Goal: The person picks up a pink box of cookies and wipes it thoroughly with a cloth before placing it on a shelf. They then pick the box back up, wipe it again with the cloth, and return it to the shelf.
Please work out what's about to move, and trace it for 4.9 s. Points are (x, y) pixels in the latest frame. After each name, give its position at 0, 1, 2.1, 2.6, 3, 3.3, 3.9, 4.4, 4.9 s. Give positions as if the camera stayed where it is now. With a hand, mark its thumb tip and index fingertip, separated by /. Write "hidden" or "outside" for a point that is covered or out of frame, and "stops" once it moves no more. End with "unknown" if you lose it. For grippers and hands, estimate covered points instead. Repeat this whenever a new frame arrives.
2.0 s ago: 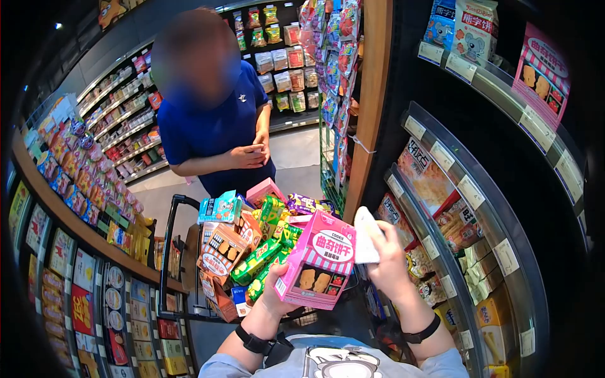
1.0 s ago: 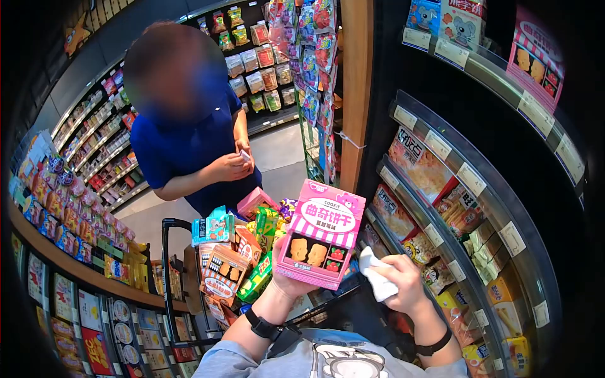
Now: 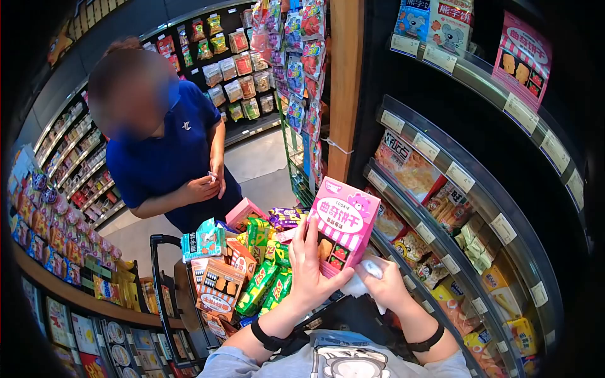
pink cookie box: (340, 227) (342, 242) (348, 251) (325, 248) (314, 247) (313, 246) (311, 243) (296, 230) (314, 220)
white cloth: (364, 280) (377, 280) (382, 274) (363, 280) (352, 273) (351, 271) (348, 268) (352, 268) (331, 268)
left hand: (352, 268)/(312, 219) (314, 252)/(309, 221) (319, 257)/(327, 247) (300, 248)/(334, 246) (281, 236)/(322, 230) (280, 237)/(318, 230) (279, 234)/(316, 227) (276, 236)/(306, 225) (323, 257)/(284, 223)
right hand: (355, 270)/(353, 262) (372, 241)/(351, 244) (384, 233)/(366, 238) (348, 277)/(353, 260) (344, 267)/(347, 233) (343, 264)/(346, 232) (339, 260)/(343, 226) (345, 259)/(347, 228) (318, 262)/(331, 233)

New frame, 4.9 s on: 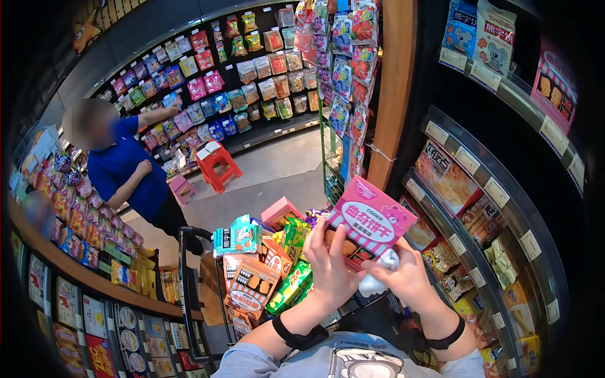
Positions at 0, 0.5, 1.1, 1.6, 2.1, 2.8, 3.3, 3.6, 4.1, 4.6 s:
pink cookie box: (367, 225) (370, 207) (456, 134) (533, 81) (538, 76) (539, 87) (540, 87) (539, 86) (546, 91) (546, 91)
white cloth: (378, 273) (399, 250) (519, 195) (580, 133) hidden (578, 134) (579, 135) hidden (527, 225) (423, 241)
left hand: (369, 262)/(342, 226) (344, 229)/(332, 201) (460, 152)/(453, 118) (547, 73)/(536, 72) (547, 60)/(538, 61) (550, 89)/(545, 78) (549, 87)/(544, 82) (544, 85)/(541, 81) (544, 170)/(543, 131) (339, 253)/(342, 242)
right hand: (367, 266)/(380, 239) (387, 234)/(396, 223) (515, 175)/(520, 162) unknown

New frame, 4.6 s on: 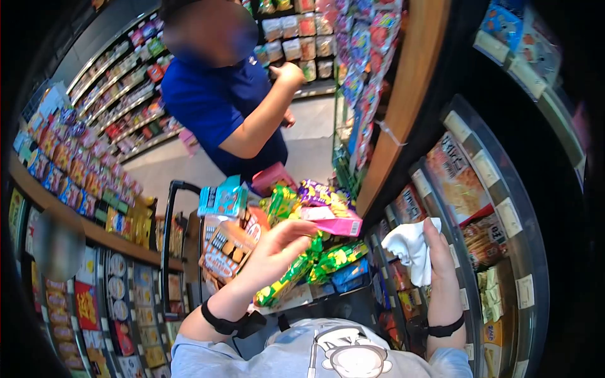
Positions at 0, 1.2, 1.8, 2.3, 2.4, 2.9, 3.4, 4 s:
white cloth: (413, 248) (380, 246) (403, 221) (320, 231) (331, 225) (326, 230) (313, 262) (311, 263)
pink cookie box: (331, 221) (329, 235) (330, 238) (327, 249) (325, 250) (325, 237) (305, 215) (310, 222)
left hand: (308, 241)/(316, 229) (283, 257)/(275, 230) (317, 264)/(318, 230) (324, 278)/(323, 235) (322, 279)/(319, 235) (309, 256)/(315, 225) (285, 229)/(302, 220) (282, 217)/(313, 214)
right hand: (428, 220)/(413, 224) (363, 226)/(359, 226) (429, 206)/(409, 193) (321, 249)/(321, 214) (338, 241)/(336, 210) (322, 254)/(332, 218) (329, 278)/(314, 252) (323, 276)/(307, 265)

